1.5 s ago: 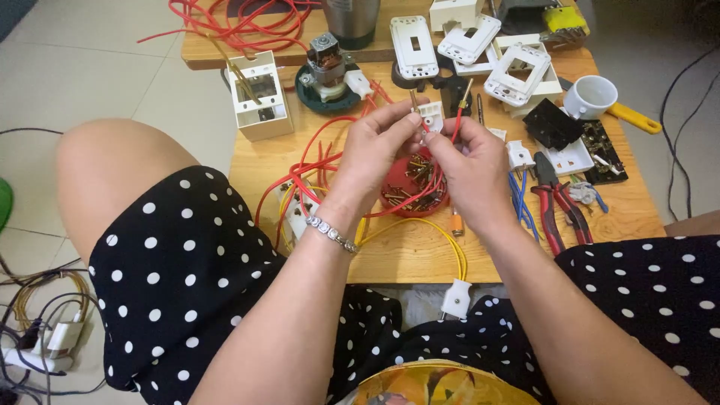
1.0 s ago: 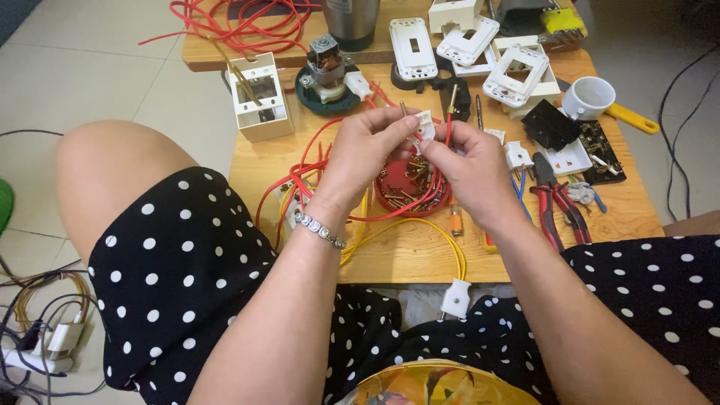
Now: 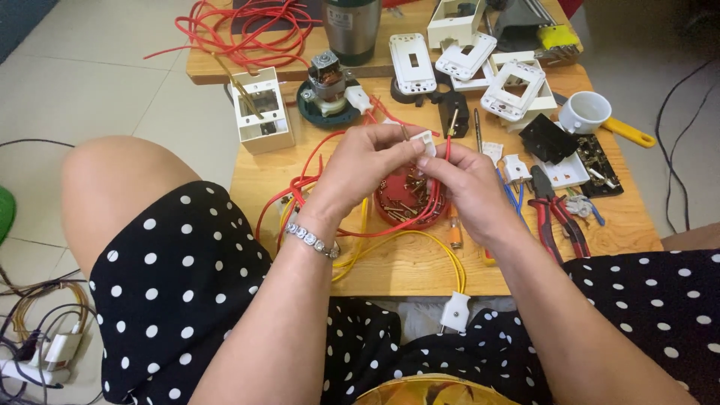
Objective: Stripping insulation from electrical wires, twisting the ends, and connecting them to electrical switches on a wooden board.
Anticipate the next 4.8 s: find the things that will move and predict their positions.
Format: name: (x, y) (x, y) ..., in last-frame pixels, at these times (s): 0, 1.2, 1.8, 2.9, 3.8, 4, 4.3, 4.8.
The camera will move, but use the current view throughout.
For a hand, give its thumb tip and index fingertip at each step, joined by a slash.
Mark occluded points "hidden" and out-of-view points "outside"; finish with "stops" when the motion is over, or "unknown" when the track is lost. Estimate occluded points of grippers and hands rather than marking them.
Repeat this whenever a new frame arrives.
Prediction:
white plug base with brass pins: (424, 145) (422, 150) (413, 150) (415, 154) (414, 158) (413, 159) (409, 155) (410, 151)
red two-core wire: (423, 217) (423, 219) (414, 214) (415, 221) (412, 223) (411, 224) (407, 223) (408, 218)
left hand: (422, 148)/(420, 135) (420, 150)/(421, 145) (402, 143)/(403, 139) (412, 151)/(414, 145) (414, 150)/(411, 150) (412, 147)/(412, 147) (409, 141)/(407, 143) (409, 131)/(406, 133)
right hand: (418, 161)/(419, 163) (418, 167)/(420, 170) (429, 159)/(443, 146) (428, 166)/(429, 166) (430, 173)/(427, 171) (428, 173)/(427, 170) (422, 171)/(423, 161) (420, 151)/(416, 158)

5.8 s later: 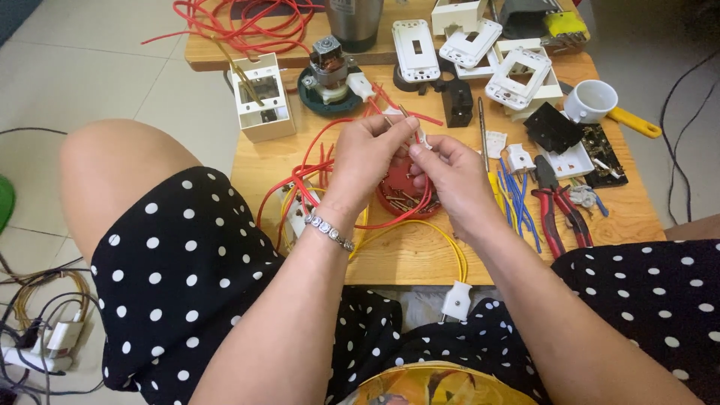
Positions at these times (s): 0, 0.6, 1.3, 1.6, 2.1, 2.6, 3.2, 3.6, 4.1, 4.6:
white plug base with brass pins: (419, 137) (419, 136) (422, 137) (422, 135) (423, 135) (417, 141) (403, 153) (385, 159) (371, 155) (377, 152)
red two-core wire: (414, 210) (416, 210) (418, 210) (417, 210) (419, 209) (414, 211) (404, 214) (384, 216) (373, 211) (377, 211)
left hand: (416, 121)/(412, 125) (417, 124)/(413, 126) (420, 127)/(418, 132) (422, 125)/(418, 131) (421, 125)/(419, 128) (417, 126)/(414, 128) (411, 138)/(404, 145) (389, 146)/(381, 153) (373, 140)/(367, 145) (383, 142)/(373, 148)
right hand: (415, 150)/(411, 146) (421, 146)/(414, 152) (419, 144)/(417, 156) (422, 143)/(417, 154) (424, 143)/(418, 153) (415, 150)/(412, 155) (411, 157)/(408, 160) (434, 186)/(433, 179) (418, 180)/(407, 175) (421, 175)/(413, 171)

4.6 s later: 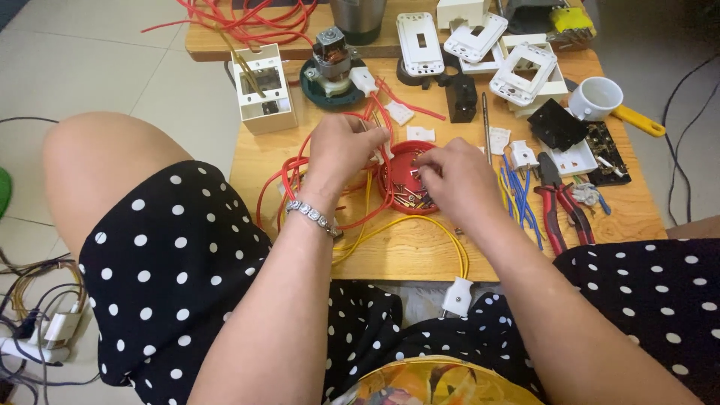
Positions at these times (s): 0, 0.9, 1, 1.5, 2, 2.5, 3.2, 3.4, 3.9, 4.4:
white plug base with brass pins: (381, 149) (387, 152) (387, 151) (388, 152) (391, 150) (395, 148) (403, 149) (402, 150) (405, 147) (414, 140)
red two-core wire: (380, 208) (382, 210) (382, 211) (384, 209) (387, 208) (392, 207) (398, 207) stops
left hand: (387, 138)/(378, 144) (388, 141)/(380, 147) (392, 142)/(383, 150) (392, 141)/(383, 147) (393, 138)/(385, 146) (395, 134)/(390, 142) (406, 137)/(399, 146) (408, 135)/(397, 147) (409, 131)/(401, 141) (414, 128)/(407, 135)
right hand: (425, 172)/(417, 168) (415, 183)/(420, 178) (416, 178)/(422, 172) (432, 171)/(426, 156) (418, 170)/(420, 157) (414, 152)/(417, 144) (405, 150)/(407, 144) (407, 152)/(409, 145) (410, 150)/(412, 145) (414, 146)/(418, 140)

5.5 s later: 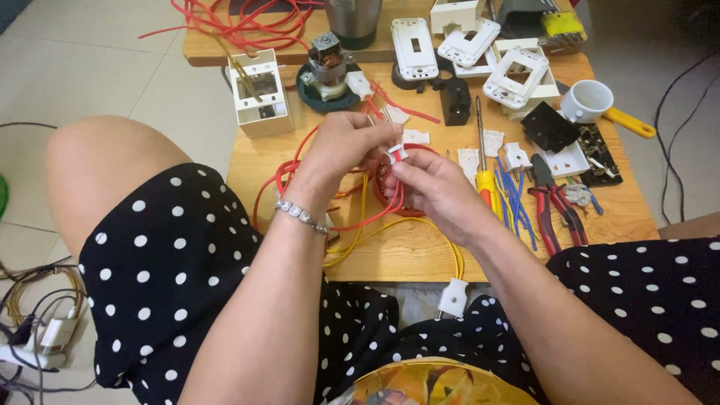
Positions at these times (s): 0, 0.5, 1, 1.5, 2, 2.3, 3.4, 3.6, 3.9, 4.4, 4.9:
white plug base with brass pins: (395, 151) (398, 152) (404, 150) (402, 152) (402, 151) (405, 143) (402, 139) (396, 138) (399, 133) (402, 131) (417, 134)
red two-core wire: (387, 209) (388, 218) (392, 216) (391, 216) (392, 215) (390, 211) (388, 202) (382, 197) (385, 197) (387, 193) (391, 191)
white plug cover: (468, 160) (468, 160) (468, 160) (468, 160) (468, 160) (468, 160) (468, 160) (468, 158) (468, 155) (461, 138) (421, 136)
left hand: (398, 133)/(389, 144) (408, 144)/(392, 156) (410, 145)/(401, 150) (407, 145)/(399, 149) (410, 144)/(402, 148) (413, 139)/(402, 134) (396, 126)/(393, 126) (387, 125)/(383, 124) (403, 145)/(391, 123) (408, 143)/(392, 125) (407, 155)/(411, 122)
right hand: (395, 164)/(392, 164) (393, 164)/(389, 172) (401, 161)/(398, 169) (401, 160)/(402, 175) (396, 159)/(400, 175) (400, 155)/(399, 162) (413, 144)/(404, 152) (449, 147)/(452, 144) (458, 163)/(474, 147) (472, 137)/(463, 120) (433, 133)/(444, 116)

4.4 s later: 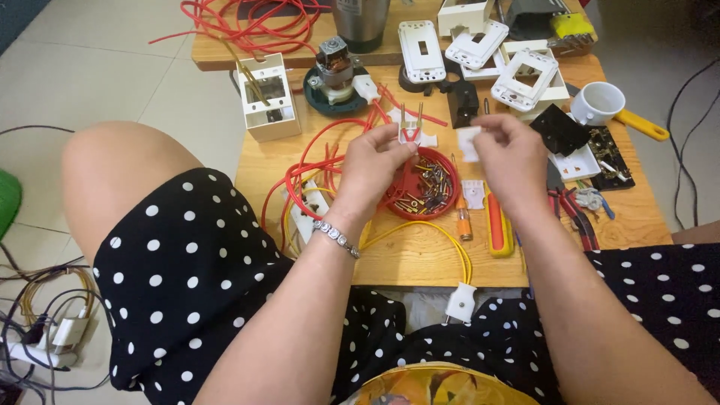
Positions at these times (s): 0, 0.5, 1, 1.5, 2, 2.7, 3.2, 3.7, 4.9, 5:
white plug base with brass pins: (409, 135) (425, 139) (426, 137) (430, 144) (437, 146) (439, 144) (433, 145) (435, 151) (423, 148) (423, 147)
red two-core wire: (394, 197) (398, 194) (397, 198) (402, 156) (406, 159) (341, 169) (330, 164) (329, 165) stops
white plug cover: (469, 143) (429, 141) (427, 135) (432, 142) (439, 144) (440, 142) (434, 144) (436, 150) (424, 146) (424, 145)
left hand: (415, 147)/(399, 128) (414, 159)/(419, 126) (427, 156)/(421, 124) (432, 162)/(425, 116) (437, 163)/(428, 132) (431, 161)/(423, 150) (428, 161)/(422, 150) (430, 170)/(427, 161) (421, 160)/(412, 164) (422, 162)/(413, 164)
right hand: (480, 142)/(471, 125) (440, 137)/(452, 120) (437, 137)/(451, 118) (433, 138)/(441, 117) (439, 131)/(443, 130) (444, 128)/(445, 131) (435, 135)/(436, 139) (439, 137)/(441, 147) (452, 128)/(440, 147) (445, 132)/(439, 147)

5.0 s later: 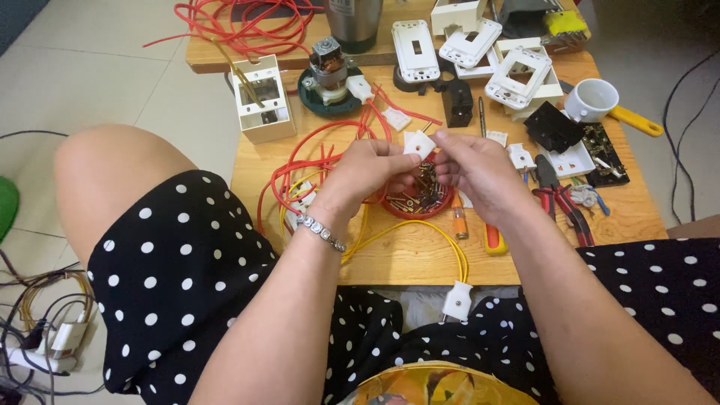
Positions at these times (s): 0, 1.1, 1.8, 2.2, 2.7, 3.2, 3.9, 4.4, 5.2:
white plug base with brass pins: (419, 146) (408, 139) (384, 127) (384, 130) (386, 130) (387, 135) (401, 145) (405, 144) (409, 146)
red two-core wire: (321, 163) (311, 165) (301, 167) (300, 164) (301, 167) (301, 168) (309, 166) stops
white plug cover: (419, 144) (408, 137) (384, 125) (384, 128) (386, 128) (387, 132) (401, 143) (405, 142) (409, 144)
left hand: (418, 161)/(409, 163) (402, 148)/(395, 142) (378, 138)/(373, 137) (377, 140)/(372, 139) (378, 138)/(374, 138) (378, 141)/(374, 141) (396, 153)/(392, 153) (396, 149)/(390, 150) (403, 152)/(399, 153)
right hand: (440, 131)/(435, 146) (433, 147)/(435, 140) (420, 185)/(408, 179) (403, 179)/(398, 178) (391, 181)/(388, 177) (390, 189)/(398, 184) (410, 147)/(416, 147) (418, 142)/(421, 139) (415, 139)/(426, 130)

